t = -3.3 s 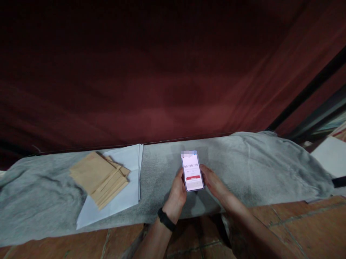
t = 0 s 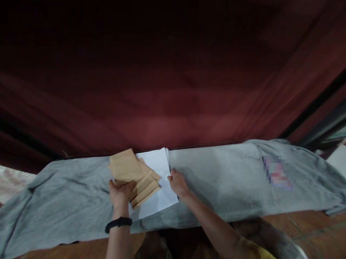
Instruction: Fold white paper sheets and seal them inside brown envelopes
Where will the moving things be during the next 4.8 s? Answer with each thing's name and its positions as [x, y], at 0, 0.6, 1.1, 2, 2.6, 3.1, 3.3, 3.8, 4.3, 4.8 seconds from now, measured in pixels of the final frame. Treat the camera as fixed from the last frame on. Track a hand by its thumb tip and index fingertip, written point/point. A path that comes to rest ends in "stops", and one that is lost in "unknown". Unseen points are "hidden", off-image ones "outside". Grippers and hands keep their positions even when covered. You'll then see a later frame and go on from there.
white paper sheet: [157, 183] [179, 166] [202, 170] [208, 173] [205, 174] [205, 175] [204, 174] [205, 175] stops
right hand: [170, 178]/[170, 178] [193, 166]/[191, 166] [218, 170]/[213, 171] [222, 173]/[218, 172] [210, 182]/[203, 176] [214, 175]/[210, 166] [211, 177]/[206, 168] [205, 174]/[200, 165] [218, 169]/[217, 163] [220, 174]/[218, 169]

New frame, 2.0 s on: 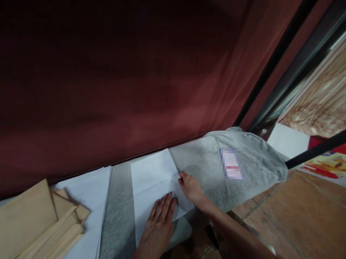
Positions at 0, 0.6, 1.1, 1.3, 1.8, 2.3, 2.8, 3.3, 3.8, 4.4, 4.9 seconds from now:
left hand: [166, 219]/[176, 201] [177, 221]/[177, 204] [178, 226]/[176, 206] [177, 222]/[173, 203] [158, 183]/[155, 173] [149, 190]/[145, 178] [161, 202]/[161, 187] [161, 204]/[160, 189] [132, 218]/[149, 198] [134, 205]/[138, 204] [136, 209]/[134, 197]
right hand: [182, 180]/[179, 178] [167, 197]/[161, 189] [172, 185]/[169, 174] [169, 189]/[164, 178] [163, 185]/[157, 176] [177, 176]/[177, 168] [179, 181]/[178, 174] [182, 184]/[177, 170] [187, 189]/[174, 185] [180, 186]/[184, 196] [182, 184]/[180, 180]

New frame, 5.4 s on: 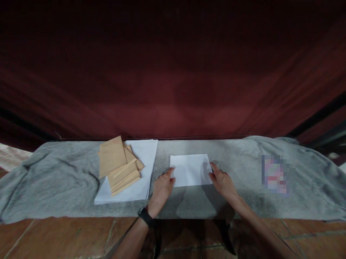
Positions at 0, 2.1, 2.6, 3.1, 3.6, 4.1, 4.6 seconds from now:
left hand: [171, 179]/[172, 169] [199, 189]/[199, 178] [198, 190]/[200, 178] [199, 183]/[199, 170] [179, 169]/[171, 160] [186, 176]/[188, 164] [179, 172]/[172, 162]

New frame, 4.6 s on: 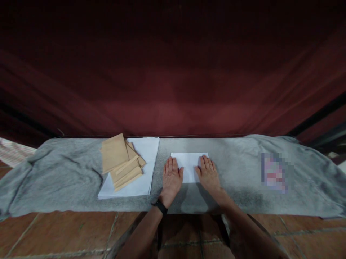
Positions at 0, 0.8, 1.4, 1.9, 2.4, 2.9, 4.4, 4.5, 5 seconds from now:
left hand: [180, 169]/[173, 160] [187, 172]/[188, 161] [177, 169]/[173, 159] [181, 167]/[173, 158] [181, 167]/[174, 158] [181, 170]/[185, 159] [187, 177]/[183, 164] [186, 177]/[182, 164] [183, 176]/[178, 163]
right hand: [197, 168]/[201, 158] [191, 169]/[189, 161] [203, 167]/[204, 157] [204, 166]/[209, 157] [206, 164]/[207, 159] [208, 164]/[208, 160] [195, 175]/[199, 163] [196, 175]/[200, 162] [202, 174]/[206, 161]

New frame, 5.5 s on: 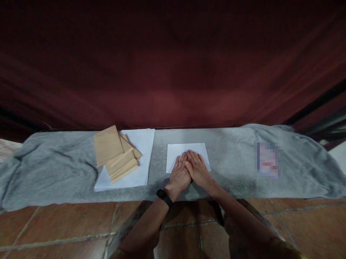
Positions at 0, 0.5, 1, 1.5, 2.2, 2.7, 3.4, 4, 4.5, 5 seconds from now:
left hand: [189, 170]/[192, 157] [185, 161]/[185, 151] [184, 161]/[177, 150] [181, 161]/[172, 151] [189, 161]/[190, 150] [185, 157]/[185, 147] [185, 156]/[184, 147] [185, 157]/[181, 147] [185, 158]/[180, 148] [191, 169]/[193, 156]
right hand: [186, 163]/[186, 154] [187, 160]/[188, 151] [192, 159]/[196, 149] [197, 160]/[202, 149] [189, 157]/[188, 149] [187, 155]/[187, 148] [190, 155]/[192, 146] [197, 156]/[200, 146] [202, 157]/[205, 147] [189, 167]/[188, 155]

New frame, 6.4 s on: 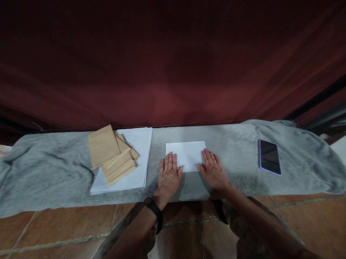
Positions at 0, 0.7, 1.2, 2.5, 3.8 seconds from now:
left hand: [180, 168]/[175, 156] [180, 167]/[175, 155] [188, 164]/[186, 153] [188, 160]/[188, 149] [180, 155]/[172, 145]
right hand: [199, 165]/[203, 152] [199, 164]/[203, 151] [193, 164]/[192, 153] [193, 160]/[190, 150] [192, 153]/[196, 143]

